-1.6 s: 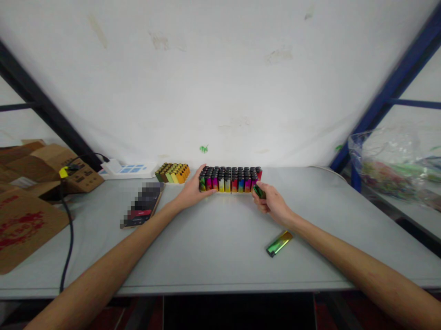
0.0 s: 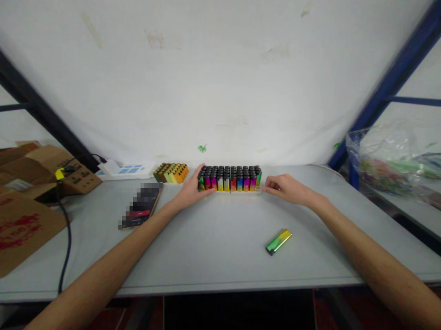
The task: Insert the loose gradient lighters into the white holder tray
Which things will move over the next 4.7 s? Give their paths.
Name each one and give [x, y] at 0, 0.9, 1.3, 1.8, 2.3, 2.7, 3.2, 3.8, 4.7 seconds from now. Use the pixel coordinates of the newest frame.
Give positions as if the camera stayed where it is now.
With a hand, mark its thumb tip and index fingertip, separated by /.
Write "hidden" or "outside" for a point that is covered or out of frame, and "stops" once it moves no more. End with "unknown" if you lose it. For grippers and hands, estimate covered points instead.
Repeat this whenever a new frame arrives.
green-gold gradient lighter: [279, 241] [248, 194] [260, 196] [266, 181] [262, 180] [260, 181] [259, 182] hidden hidden
left hand: [215, 190]/[204, 164] [214, 190]/[204, 163] [215, 190]/[204, 164] [215, 189]/[204, 164] [215, 190]/[204, 164] [215, 190]/[204, 163] [215, 190]/[204, 163] [214, 190]/[204, 167] [227, 187]/[227, 167]
right hand: [262, 190]/[267, 194] [244, 200]/[243, 197] [249, 195]/[259, 204] [256, 181]/[256, 183] [263, 175]/[267, 181] [261, 178]/[266, 183] [258, 184]/[261, 188] [253, 190]/[255, 162] [233, 185]/[238, 166]

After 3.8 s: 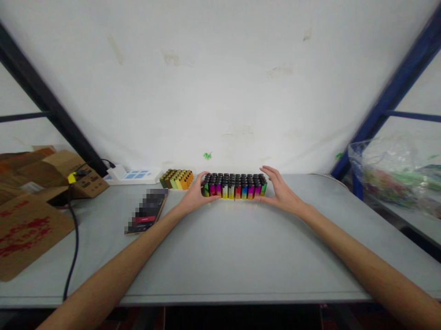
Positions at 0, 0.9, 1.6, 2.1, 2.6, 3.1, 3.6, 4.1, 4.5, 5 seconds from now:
white lighter holder tray: [250, 187] [249, 191] [255, 207] [262, 204] [257, 208] [256, 214] [254, 213] stops
left hand: [219, 197]/[210, 174] [232, 194]/[232, 175] [228, 201]/[233, 192] [241, 215]/[247, 203] [260, 232]/[252, 193] [257, 237]/[250, 193] [259, 234]/[254, 193] [263, 236]/[251, 192] stops
right hand: [258, 199]/[260, 170] [238, 193]/[243, 174] [241, 207]/[244, 192] [246, 189]/[249, 190] [248, 185]/[247, 193] [249, 189]/[247, 196] [252, 191]/[247, 189] [248, 195]/[242, 199] [252, 192]/[246, 197] [260, 189]/[254, 192]

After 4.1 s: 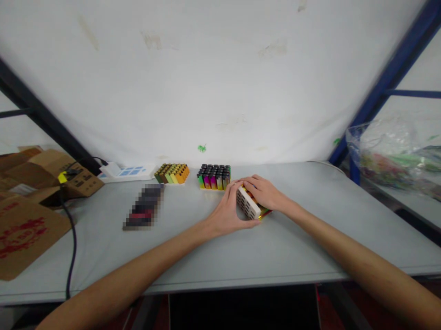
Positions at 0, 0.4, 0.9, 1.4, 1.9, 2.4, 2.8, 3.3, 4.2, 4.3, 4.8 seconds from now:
bunch of multicolored gradient lighters: hidden hidden [258, 191] [260, 191] [264, 193] [265, 194] [265, 194] [265, 196] [263, 200] [263, 200] [270, 193]
right hand: [244, 185]/[239, 190] [248, 182]/[242, 187] [256, 179]/[251, 182] [262, 176]/[255, 182] [264, 175]/[258, 181] [265, 177]/[262, 183] [267, 179]/[263, 184] [262, 176]/[256, 181] [256, 191]/[244, 191] [256, 190]/[246, 188] [243, 198]/[235, 190]

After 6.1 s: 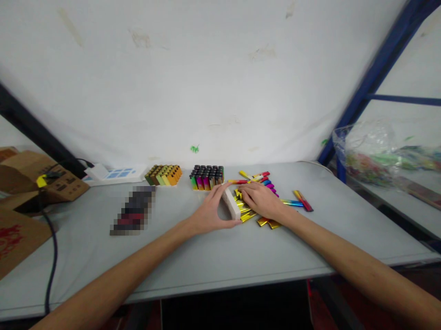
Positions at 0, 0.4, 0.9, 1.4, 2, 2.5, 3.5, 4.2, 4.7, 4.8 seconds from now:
white lighter holder tray: [232, 204] [232, 204] [227, 206] [225, 207] [215, 210] [204, 214] [198, 187] [204, 182] stops
white lighter holder tray: [207, 178] [207, 178] [207, 178] [207, 178] [207, 178] [205, 178] [214, 208] [213, 210] [226, 193] [229, 192]
bunch of multicolored gradient lighters: [260, 200] [264, 196] [267, 195] [268, 195] stops
left hand: [240, 222]/[232, 184] [240, 222]/[233, 184] [233, 225]/[231, 189] [231, 227]/[229, 193] [214, 216]/[212, 203] [195, 224]/[195, 215] [191, 196]/[188, 196] [197, 172]/[199, 180] [212, 179]/[212, 173] [217, 185]/[214, 171]
right hand: [241, 191]/[239, 197] [232, 207]/[226, 203] [235, 198]/[231, 197] [232, 206]/[230, 204] [235, 196]/[235, 200] [204, 187]/[201, 166] [205, 215]/[197, 196] [200, 217]/[198, 196] [216, 180]/[217, 172] [219, 174]/[220, 170]

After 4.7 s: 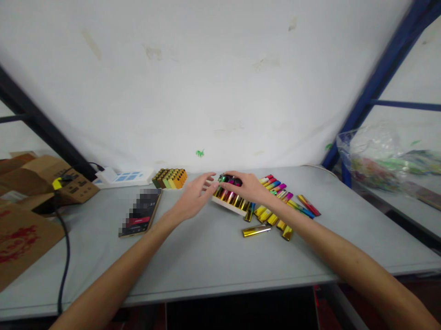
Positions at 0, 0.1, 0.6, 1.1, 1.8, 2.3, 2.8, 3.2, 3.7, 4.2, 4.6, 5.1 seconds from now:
left hand: [217, 183]/[217, 176] [222, 188]/[219, 175] [246, 215]/[229, 174] [244, 215]/[232, 176] [242, 214]/[235, 179] [242, 215]/[236, 181] [243, 215]/[237, 183] [243, 215]/[235, 182] [243, 215]/[237, 182] [243, 215]/[237, 183] [243, 215]/[236, 181] [243, 215]/[233, 179]
right hand: [221, 184]/[222, 176] [225, 178]/[225, 174] [233, 174]/[233, 178] [235, 176]/[235, 181] [239, 180]/[238, 178] [240, 182]/[234, 181] [241, 182]/[234, 182] [247, 182]/[238, 181] [240, 180]/[237, 184] [243, 178]/[243, 183] [236, 186]/[234, 183] [235, 190]/[232, 185]

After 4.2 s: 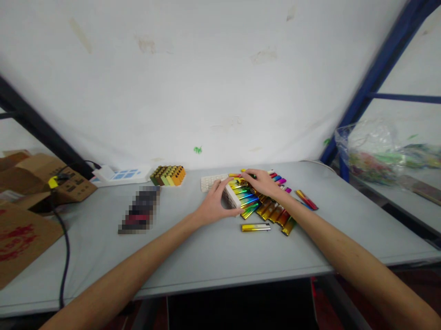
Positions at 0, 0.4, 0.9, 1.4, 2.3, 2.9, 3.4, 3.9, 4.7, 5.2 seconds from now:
right hand: [242, 174]/[241, 180] [234, 182]/[232, 179] [233, 186]/[230, 181] [241, 181]/[240, 182] [235, 189]/[231, 186] [239, 187]/[234, 184] [232, 192]/[228, 187] [234, 191]/[228, 189] [235, 189]/[230, 187] [230, 197]/[222, 190]

